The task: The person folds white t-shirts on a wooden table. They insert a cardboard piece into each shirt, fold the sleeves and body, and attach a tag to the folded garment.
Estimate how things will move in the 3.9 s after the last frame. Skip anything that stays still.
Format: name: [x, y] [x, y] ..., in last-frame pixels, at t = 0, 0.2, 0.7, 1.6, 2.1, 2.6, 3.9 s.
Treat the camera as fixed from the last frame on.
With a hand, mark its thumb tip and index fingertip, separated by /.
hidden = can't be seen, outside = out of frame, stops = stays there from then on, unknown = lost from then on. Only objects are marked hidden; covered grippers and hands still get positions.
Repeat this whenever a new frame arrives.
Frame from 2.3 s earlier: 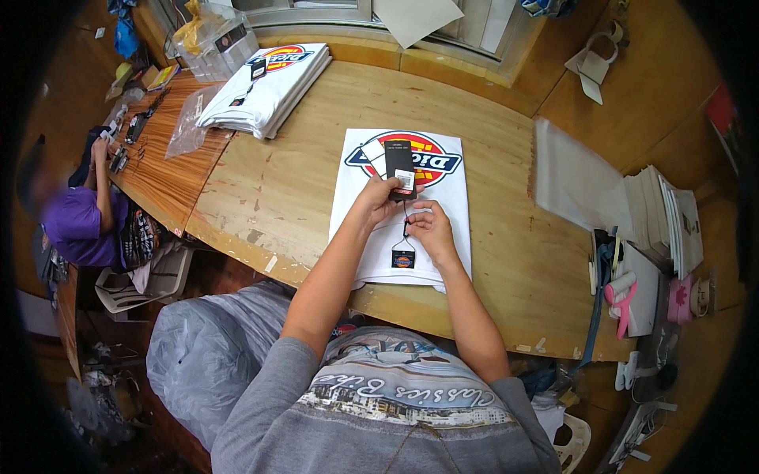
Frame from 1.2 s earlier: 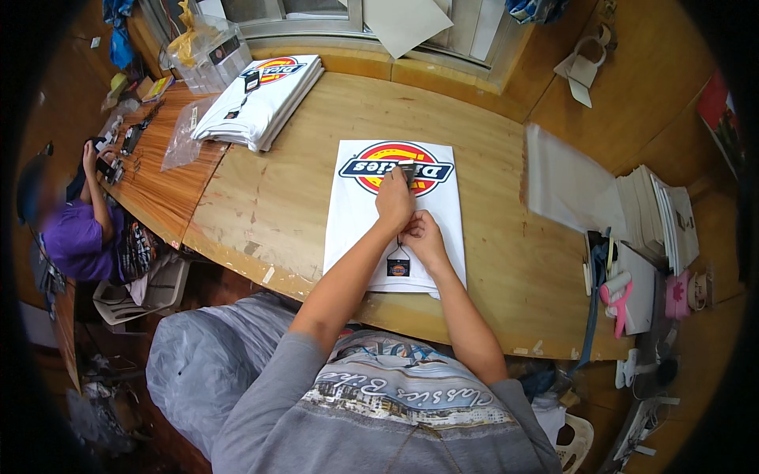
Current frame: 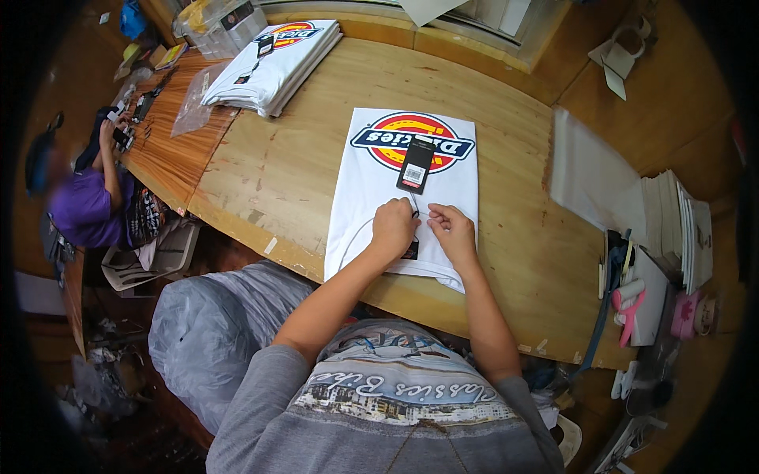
white Dickies shirt: [406, 196] [406, 196] [406, 196] [406, 196] [406, 196] [409, 195] [258, 45]
left hand: [418, 221]/[406, 213] [416, 216]/[409, 212] [417, 207]/[413, 212] [414, 208]/[411, 214] [409, 212]/[404, 206] [368, 261]/[344, 249] [213, 86]/[212, 84]
right hand: [429, 222]/[430, 206] [424, 223]/[425, 205] [417, 225]/[418, 204] [417, 226]/[415, 208] [447, 237]/[451, 219] [488, 258]/[480, 262] [275, 77]/[285, 64]

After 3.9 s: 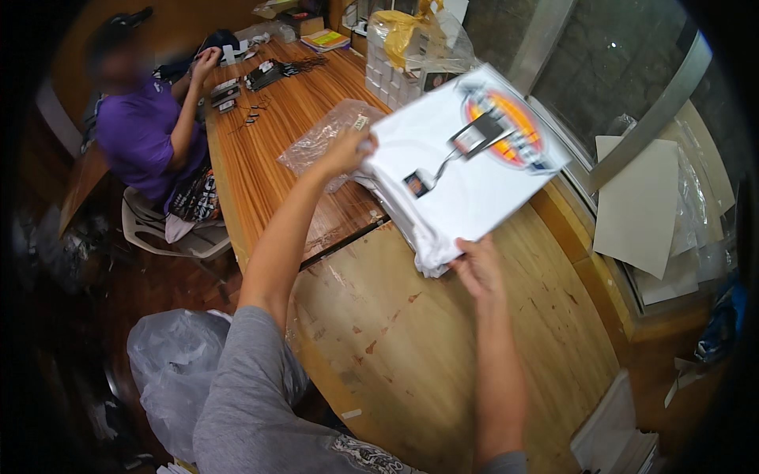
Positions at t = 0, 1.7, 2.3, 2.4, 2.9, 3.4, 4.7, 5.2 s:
white Dickies shirt: [460, 160] hidden hidden hidden hidden hidden [423, 146] [423, 146]
left hand: [370, 152]/[371, 148] outside outside outside unknown
right hand: [462, 235]/[474, 215] outside outside outside unknown

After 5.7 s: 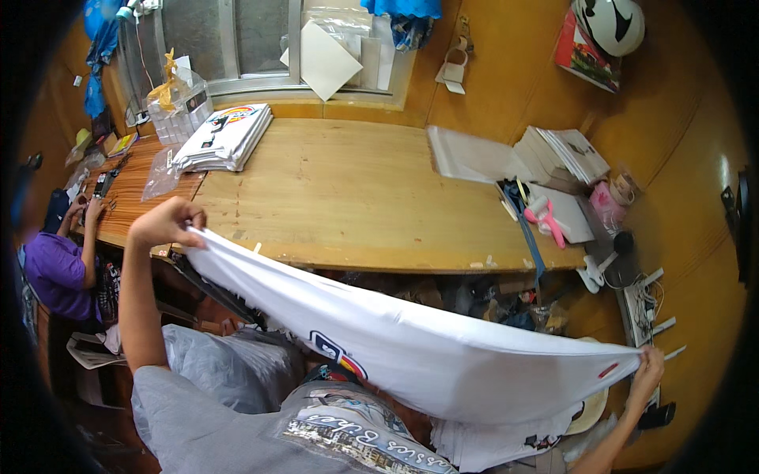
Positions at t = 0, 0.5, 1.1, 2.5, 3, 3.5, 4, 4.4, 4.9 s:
white sleeveless Dickies shirt: [415, 350] [392, 186] [368, 158] [374, 247] [369, 255] [367, 246] stops
left hand: [201, 248]/[189, 231] [230, 83]/[235, 79] [218, 148]/[225, 142] [264, 179]/[266, 175] [258, 183]/[256, 173] [259, 166]/[252, 164] [280, 173]/[271, 165] [306, 216]/[299, 197] [296, 223]/[289, 206]
right hand: [650, 355]/[650, 351] [586, 117]/[585, 118] [585, 197]/[584, 194] [489, 237]/[492, 226] [488, 224]/[490, 218] [487, 171]/[489, 175] [464, 173]/[472, 167] [446, 223]/[450, 204] [501, 213]/[502, 208]

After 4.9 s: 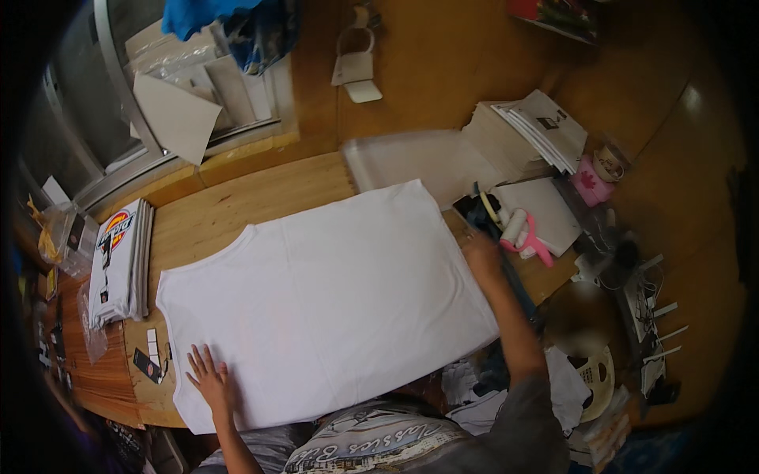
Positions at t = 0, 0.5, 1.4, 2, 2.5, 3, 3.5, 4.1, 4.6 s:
brown cardboard sheet: hidden hidden hidden hidden [516, 116] [502, 88] [302, 316] [230, 343] [227, 349]
left hand: [227, 365]/[209, 346] [400, 316]/[395, 290] unknown
right hand: [462, 250]/[462, 241] [520, 151]/[526, 150] [521, 152]/[525, 141] [521, 153]/[526, 141] [527, 126]/[530, 127] [550, 100]/[545, 92] [402, 256]/[402, 241] [292, 309]/[286, 282] [291, 310]/[286, 284]

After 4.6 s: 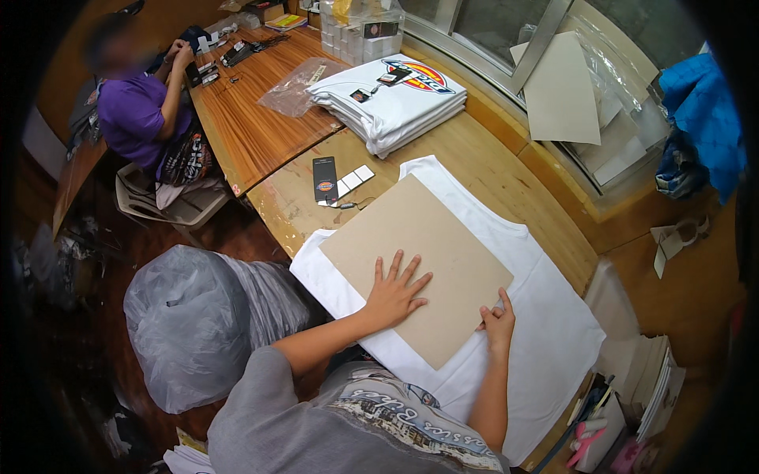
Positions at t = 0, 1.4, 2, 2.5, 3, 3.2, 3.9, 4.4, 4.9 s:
white sleeveless Dickies shirt: [468, 314] [478, 345] [477, 349] [470, 342] [483, 348] [469, 341] [469, 341] [462, 355] [479, 335]
left hand: [427, 301]/[430, 275] [447, 292]/[461, 276] [447, 298]/[466, 296] [461, 300]/[470, 298] [460, 299]/[466, 299] [458, 303]/[458, 302] [358, 367]/[366, 369] [377, 384]/[407, 385] [446, 337]/[456, 321]
right hand: [483, 309]/[500, 290] [472, 307]/[469, 296] [575, 405]/[579, 399] [494, 339]/[506, 333] [565, 397]/[578, 392] [564, 375]/[584, 369] [462, 355]/[474, 338] [407, 338]/[415, 319] [493, 356]/[499, 342]

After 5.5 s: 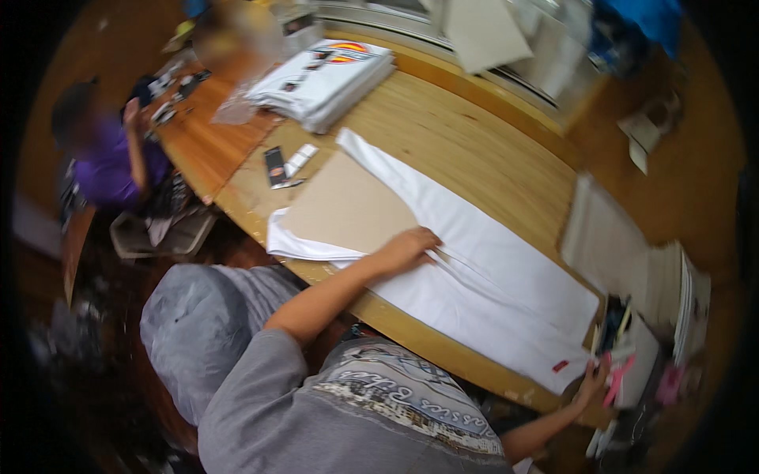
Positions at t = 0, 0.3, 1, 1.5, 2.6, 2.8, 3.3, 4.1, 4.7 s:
white sleeveless Dickies shirt: [445, 270] [455, 266] [459, 262] [453, 264] [443, 263] [441, 260] [443, 262] [455, 266] [469, 280]
left hand: [437, 263]/[441, 252] [444, 254]/[445, 244] [450, 251]/[454, 245] [448, 249]/[454, 241] [296, 215]/[297, 210] [304, 200]/[295, 202] [306, 205]/[290, 195] [353, 154]/[358, 140] [505, 330]/[518, 318]
right hand: [591, 370]/[599, 366] [588, 341]/[593, 338] [591, 352]/[603, 345] [560, 341]/[576, 329] [438, 283]/[447, 256] [440, 282]/[448, 256] [436, 284]/[446, 258] [427, 283]/[440, 258] [555, 385]/[562, 391]

